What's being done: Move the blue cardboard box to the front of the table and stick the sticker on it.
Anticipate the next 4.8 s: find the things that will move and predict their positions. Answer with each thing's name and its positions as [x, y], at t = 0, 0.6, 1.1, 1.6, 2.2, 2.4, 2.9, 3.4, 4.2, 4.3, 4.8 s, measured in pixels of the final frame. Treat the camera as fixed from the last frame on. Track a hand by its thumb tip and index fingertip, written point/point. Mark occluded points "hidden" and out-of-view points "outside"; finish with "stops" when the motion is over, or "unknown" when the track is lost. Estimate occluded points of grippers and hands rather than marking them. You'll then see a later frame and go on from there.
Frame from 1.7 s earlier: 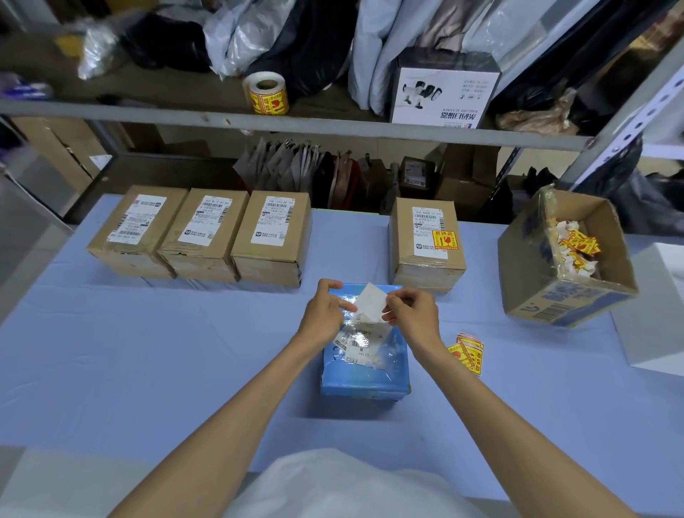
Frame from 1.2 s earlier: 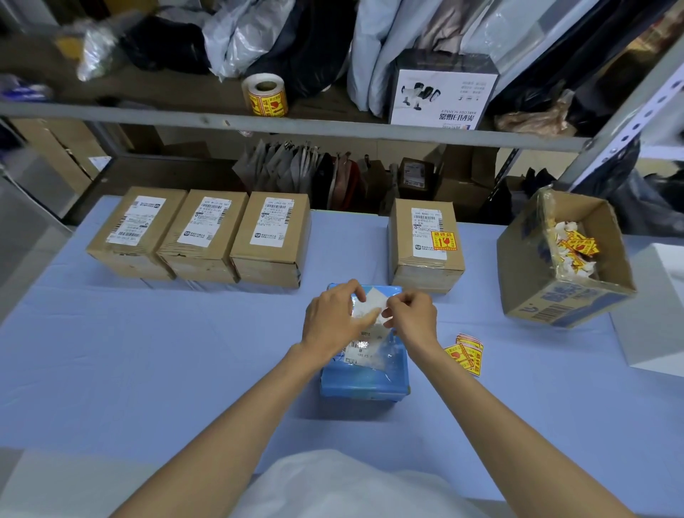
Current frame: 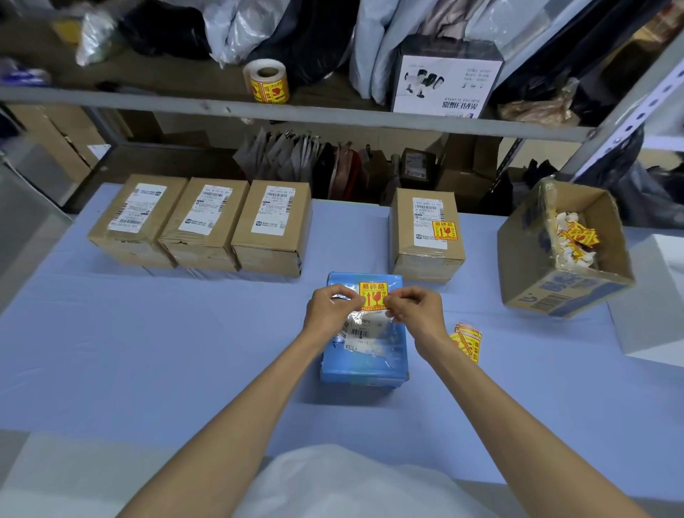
yellow and red fragile sticker: [373, 296] [379, 305] [384, 318] [382, 330] stops
white sticker backing paper: hidden hidden hidden hidden hidden hidden hidden hidden [380, 262] [381, 262] [394, 253]
left hand: [365, 298]/[361, 300] [372, 306]/[368, 309] [376, 319]/[370, 320] [375, 332]/[356, 325] [375, 331]/[357, 325] [374, 331]/[357, 325] [372, 333]/[369, 324] [374, 334]/[365, 321] [383, 264]/[380, 266] [385, 263]/[380, 262] [394, 254]/[392, 251]
right hand: [387, 302]/[387, 300] [394, 305]/[393, 307] [396, 318]/[398, 319] [395, 330]/[409, 322] [395, 330]/[404, 327] [394, 330]/[403, 326] [396, 324]/[411, 322] [376, 335]/[402, 322] [381, 271]/[378, 267] [384, 266]/[382, 269] [395, 257]/[389, 255]

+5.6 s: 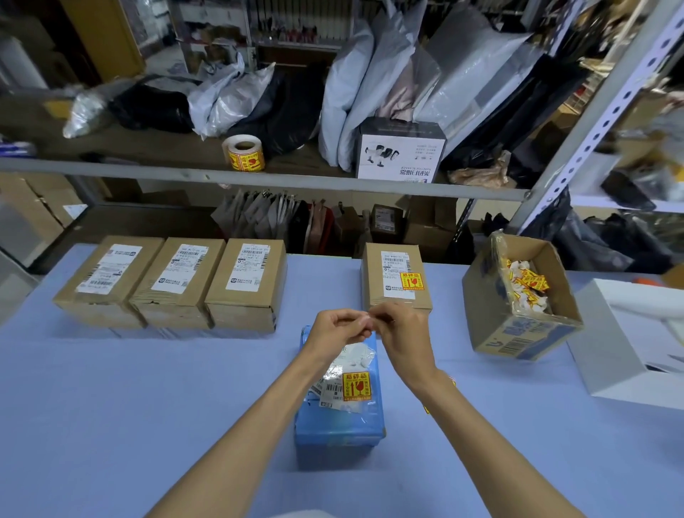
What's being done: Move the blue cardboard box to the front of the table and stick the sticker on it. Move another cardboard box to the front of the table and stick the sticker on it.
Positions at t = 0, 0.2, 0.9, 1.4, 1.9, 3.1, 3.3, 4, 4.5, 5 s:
blue cardboard box: [340, 389] [340, 389] [340, 389] [340, 389] [339, 388] [326, 285] [330, 283] stops
brown cardboard box with shipping label: [246, 282] [246, 282] [246, 282] [246, 282] [246, 282] [246, 282] [246, 282] [248, 278] [253, 342] [305, 382]
left hand: [365, 320]/[371, 319] [376, 322]/[379, 317] [485, 271]/[482, 270] [488, 261]/[482, 264] [333, 348]/[322, 327] [314, 294]/[307, 285] [315, 295]/[305, 283] [236, 284]/[225, 271] [242, 336]/[207, 325] [296, 383]/[269, 348]
right hand: [371, 316]/[369, 313] [378, 317]/[378, 317] [514, 287]/[515, 288] [546, 251]/[544, 253] [375, 357]/[388, 352] [347, 298]/[347, 284] [351, 301]/[349, 286] [262, 293]/[271, 275] [263, 343]/[283, 322] [318, 386]/[336, 344]

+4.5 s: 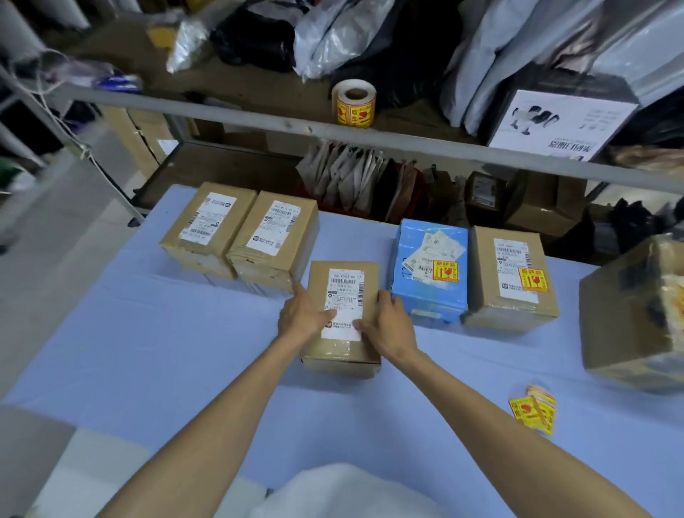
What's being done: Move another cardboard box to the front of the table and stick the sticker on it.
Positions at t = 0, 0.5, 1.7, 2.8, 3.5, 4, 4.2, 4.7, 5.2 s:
brown cardboard box with shipping label: [342, 315] [396, 371] [454, 381] [456, 395] stops
yellow and red fragile sticker: [526, 411] [526, 411] [524, 406] [465, 342] [477, 341] [474, 341] [463, 341] stops
left hand: [335, 309]/[300, 290] [392, 374]/[363, 328] [434, 378]/[415, 331] [450, 333]/[448, 335] [456, 333]/[457, 338] [458, 335]/[459, 341] [458, 332]/[460, 336] [451, 329]/[454, 334] [460, 319]/[451, 327]
right hand: [356, 321]/[377, 302] [414, 381]/[434, 338] [534, 406]/[529, 400] [471, 340]/[479, 338] [483, 336]/[490, 332] [475, 336]/[481, 332] [469, 337]/[462, 336] [479, 338]/[470, 338] [479, 333]/[469, 336]

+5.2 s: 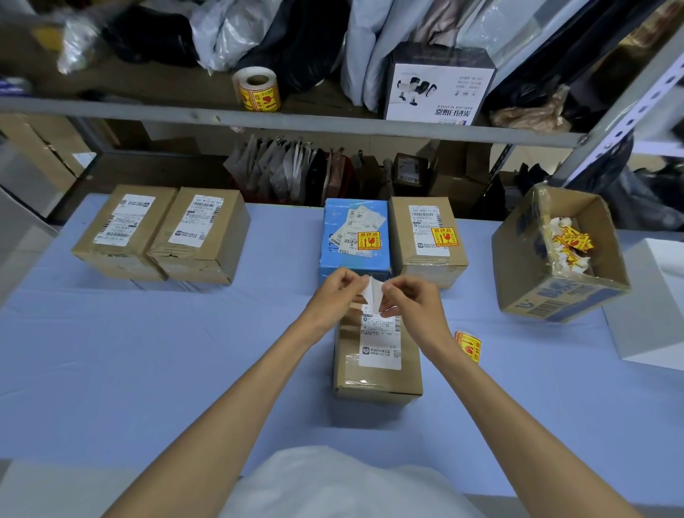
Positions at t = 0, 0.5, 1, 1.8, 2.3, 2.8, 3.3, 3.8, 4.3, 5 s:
yellow and red fragile sticker: [376, 294] [381, 288] [383, 290] [387, 298] [384, 288] [390, 316] [396, 333] [395, 337] stops
left hand: [370, 276]/[365, 286] [356, 280]/[349, 282] [341, 277]/[349, 293] [399, 299]/[385, 292] [381, 283]/[376, 288] [380, 314]/[375, 316] [389, 332]/[366, 315] [389, 338]/[366, 323] [390, 343]/[391, 327] [388, 342]/[391, 324]
right hand: [387, 286]/[380, 291] [397, 283]/[391, 286] [403, 284]/[396, 288] [397, 293]/[395, 300] [398, 295]/[393, 297] [406, 323]/[404, 324] [413, 339]/[425, 327] [411, 346]/[421, 341] [396, 335]/[416, 339] [398, 330]/[415, 332]

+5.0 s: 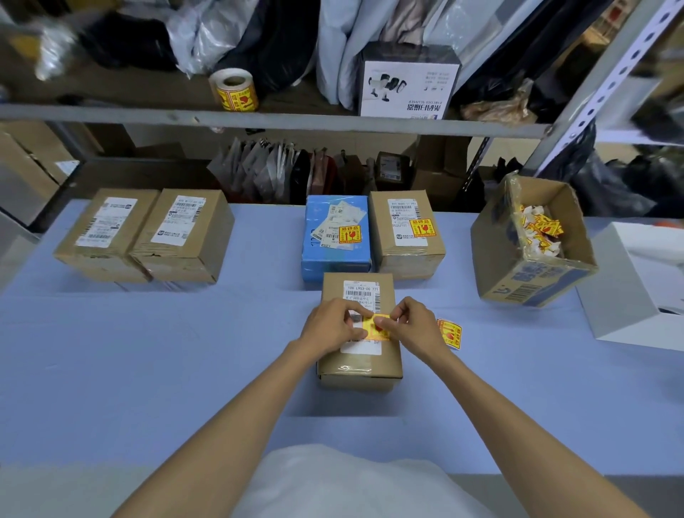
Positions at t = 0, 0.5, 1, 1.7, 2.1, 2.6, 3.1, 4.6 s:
brown cardboard box with shipping label: [359, 331] [359, 331] [359, 331] [359, 331] [359, 331] [359, 331] [359, 331] [334, 331]
white sticker backing paper: hidden [352, 274] [362, 265] [366, 264] [369, 259] [418, 250] hidden hidden
left hand: [368, 329]/[371, 311] [356, 275]/[347, 263] [364, 269]/[363, 255] [365, 269]/[369, 257] [363, 265]/[372, 252] [409, 251]/[427, 248] [508, 211]/[516, 204] [330, 330]/[295, 319]
right hand: [377, 317]/[394, 319] [352, 272]/[356, 267] [361, 266]/[359, 260] [366, 261]/[367, 259] [368, 256]/[367, 252] [420, 253]/[425, 251] [536, 218]/[531, 213] [353, 336]/[367, 315]

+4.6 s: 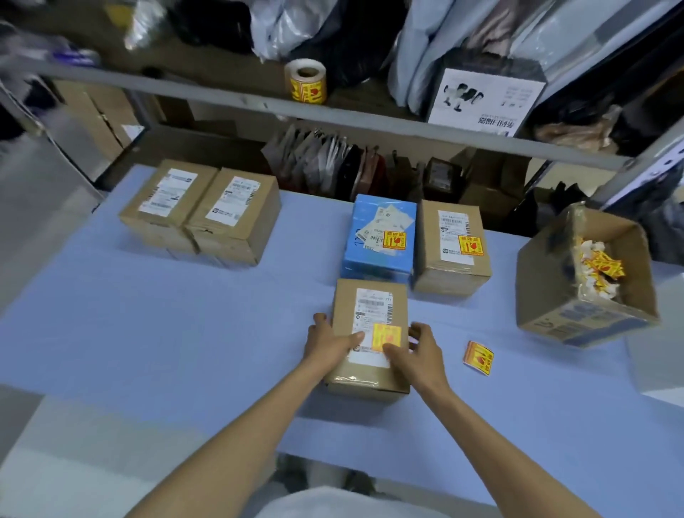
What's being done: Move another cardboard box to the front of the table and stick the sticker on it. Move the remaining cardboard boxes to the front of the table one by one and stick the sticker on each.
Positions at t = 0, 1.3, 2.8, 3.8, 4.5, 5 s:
brown cardboard box with shipping label: [370, 336] [314, 219] [316, 226] stops
brown cardboard box with shipping label: [234, 214] [234, 214] [234, 291] [390, 334] stops
left hand: [366, 335]/[331, 317] [295, 228]/[291, 213] [214, 290]/[194, 280] [378, 334]/[360, 297] stops
right hand: [388, 345]/[404, 326] [327, 234]/[332, 223] [237, 296]/[257, 275] [401, 339]/[436, 310] [408, 345]/[429, 313] [468, 360]/[488, 356]

